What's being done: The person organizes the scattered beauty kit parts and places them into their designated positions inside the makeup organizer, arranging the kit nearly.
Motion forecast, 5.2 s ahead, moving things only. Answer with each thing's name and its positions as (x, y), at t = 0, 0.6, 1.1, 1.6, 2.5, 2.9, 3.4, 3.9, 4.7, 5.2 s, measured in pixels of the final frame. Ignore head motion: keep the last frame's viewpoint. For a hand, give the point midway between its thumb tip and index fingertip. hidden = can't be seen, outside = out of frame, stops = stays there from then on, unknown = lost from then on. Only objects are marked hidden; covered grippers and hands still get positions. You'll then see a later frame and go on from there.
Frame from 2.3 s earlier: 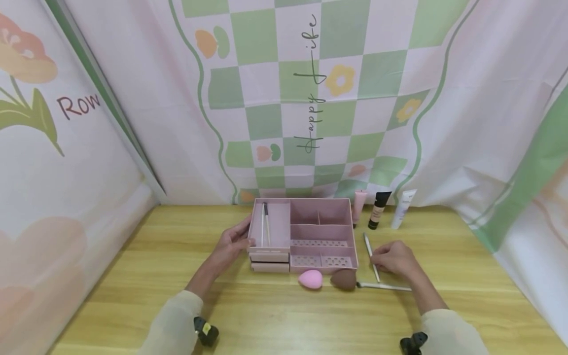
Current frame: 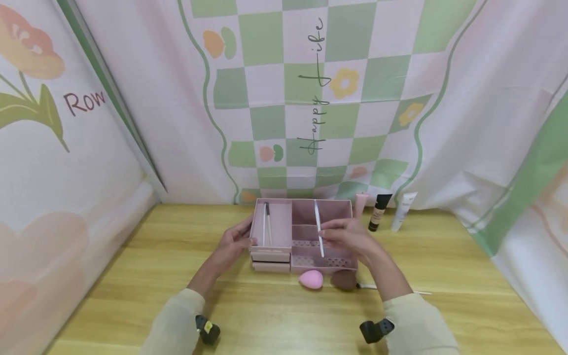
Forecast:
slim white makeup pencil: (319, 229) (298, 222) (285, 220) (280, 221) (278, 225) (272, 226) stops
right hand: (332, 231) (310, 226) (297, 222) (292, 223) (290, 227) (290, 227) (291, 226) (293, 223) (319, 222) (343, 230)

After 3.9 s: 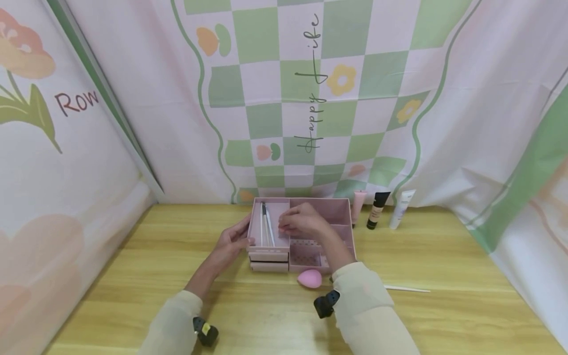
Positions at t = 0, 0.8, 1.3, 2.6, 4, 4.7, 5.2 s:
right hand: (291, 222) (317, 221) (341, 229) (401, 279) (397, 290) stops

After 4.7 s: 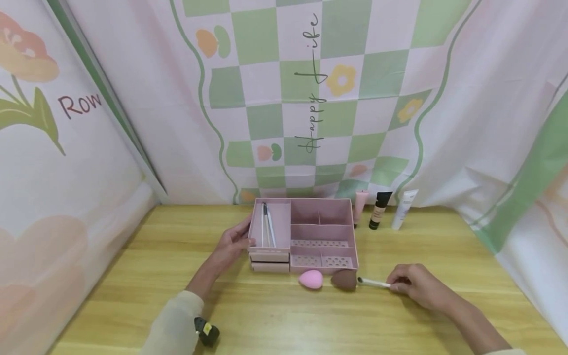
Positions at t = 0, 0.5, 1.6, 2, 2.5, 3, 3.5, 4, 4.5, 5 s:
white makeup brush with dark bristles: (393, 286) (392, 285) (382, 269) (372, 258) (361, 249) (344, 239) (333, 231) (327, 228) (324, 232) (323, 241)
right hand: (400, 288) (399, 287) (388, 270) (378, 259) (366, 249) (350, 239) (340, 229) (333, 228) (331, 232) (329, 240)

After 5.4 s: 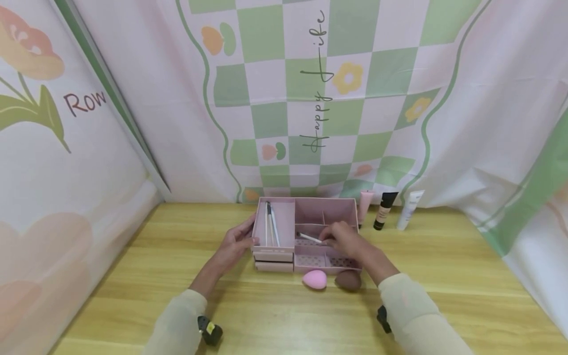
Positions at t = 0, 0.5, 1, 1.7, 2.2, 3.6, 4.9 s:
right hand: (334, 242) (332, 243) (332, 243) (336, 240) (341, 241) (331, 281) (333, 280)

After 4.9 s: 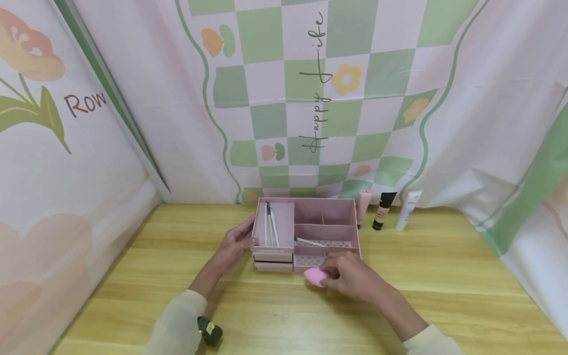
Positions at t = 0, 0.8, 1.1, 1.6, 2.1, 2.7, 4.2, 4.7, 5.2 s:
pink makeup sponge: (316, 276) (318, 259) (317, 256) (312, 259) stops
right hand: (332, 279) (334, 260) (334, 259) (328, 259) (328, 260) (329, 260) (359, 276) (364, 282) (365, 282)

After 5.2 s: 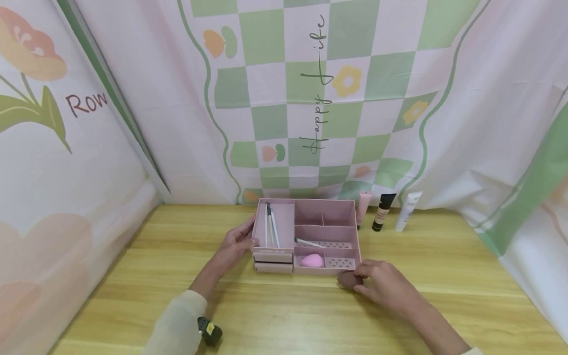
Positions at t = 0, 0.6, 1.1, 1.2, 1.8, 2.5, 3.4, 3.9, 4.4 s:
brown makeup sponge: (350, 280) (352, 280) (351, 280) (349, 278) (347, 260) (339, 258) stops
right hand: (365, 283) (367, 284) (365, 283) (364, 282) (362, 263) (356, 261) (356, 264) (356, 261) (360, 257)

